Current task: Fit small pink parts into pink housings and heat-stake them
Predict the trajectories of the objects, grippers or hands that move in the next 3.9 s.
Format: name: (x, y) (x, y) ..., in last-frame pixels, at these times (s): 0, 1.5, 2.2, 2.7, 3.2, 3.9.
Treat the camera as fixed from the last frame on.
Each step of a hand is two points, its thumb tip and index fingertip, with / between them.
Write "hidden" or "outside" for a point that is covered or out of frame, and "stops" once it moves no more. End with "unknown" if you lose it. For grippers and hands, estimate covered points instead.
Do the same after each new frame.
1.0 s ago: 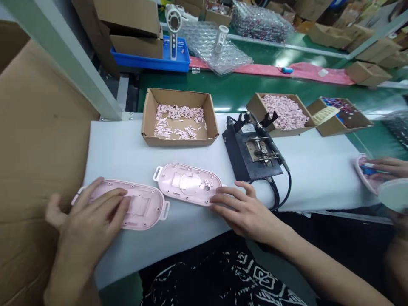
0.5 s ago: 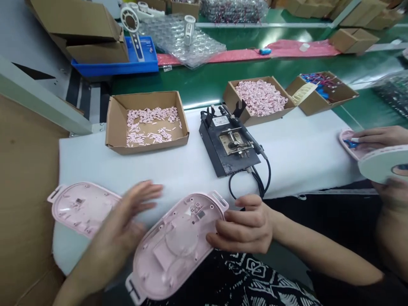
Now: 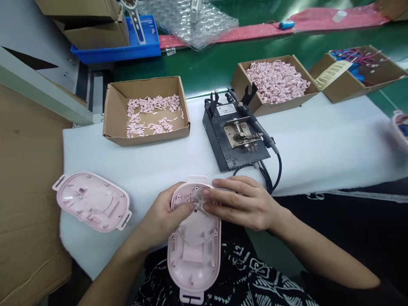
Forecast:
pink oval housing: (194, 241) (177, 197) (176, 193) stops
black soldering iron: (256, 125) hidden (213, 179) (218, 184) stops
left hand: (197, 202)/(202, 187) (171, 194)/(168, 177) (170, 191)/(170, 176) stops

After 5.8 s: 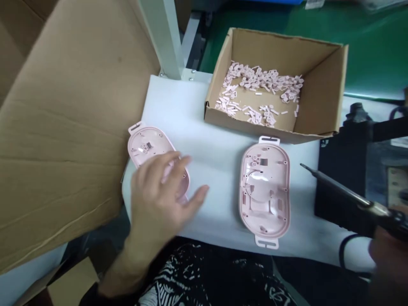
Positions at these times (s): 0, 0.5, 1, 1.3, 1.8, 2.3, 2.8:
pink oval housing: (157, 163) (196, 199) stops
black soldering iron: hidden (273, 209) (246, 196) stops
left hand: (206, 187)/(197, 163) (193, 200)/(192, 181) (187, 191)/(192, 173) (184, 188)/(192, 173) stops

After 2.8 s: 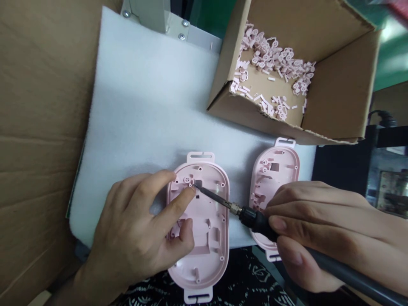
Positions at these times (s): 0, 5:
right hand: (271, 227)/(278, 234) (237, 267)/(211, 275)

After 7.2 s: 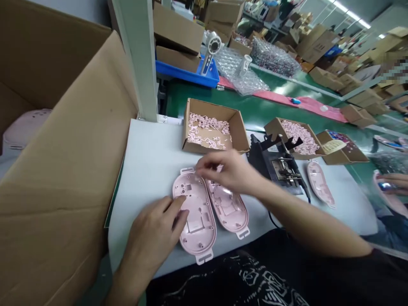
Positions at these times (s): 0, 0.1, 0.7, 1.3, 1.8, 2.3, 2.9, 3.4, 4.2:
pink oval housing: (194, 214) (195, 216) (197, 210) (196, 212) (190, 203) (172, 186) stops
small pink button part: (198, 173) (185, 188) hidden hidden (172, 170) stops
small pink button part: hidden hidden hidden hidden hidden (205, 121) (218, 186) (222, 179) (220, 179)
left hand: (183, 210)/(185, 201) (184, 211)/(185, 202) (183, 207)/(188, 187) (184, 204)/(189, 185) (180, 202)/(184, 182) (208, 200)/(211, 186) (219, 207)/(219, 194) (224, 202)/(223, 187) (221, 200)/(221, 184)
right hand: (198, 169)/(197, 168) (189, 184)/(186, 185) (189, 178)/(185, 171) (190, 176)/(180, 173) (201, 133)/(195, 136) (206, 126)/(203, 125) (217, 187)/(217, 184) (226, 176)/(216, 168) (221, 178)/(208, 173)

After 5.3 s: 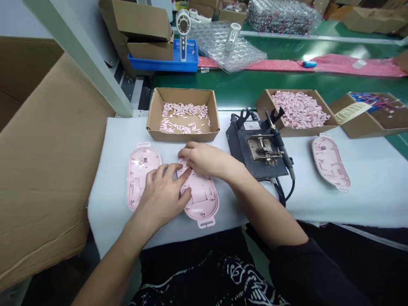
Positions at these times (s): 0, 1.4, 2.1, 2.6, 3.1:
black soldering iron: (280, 146) hidden (235, 169) stops

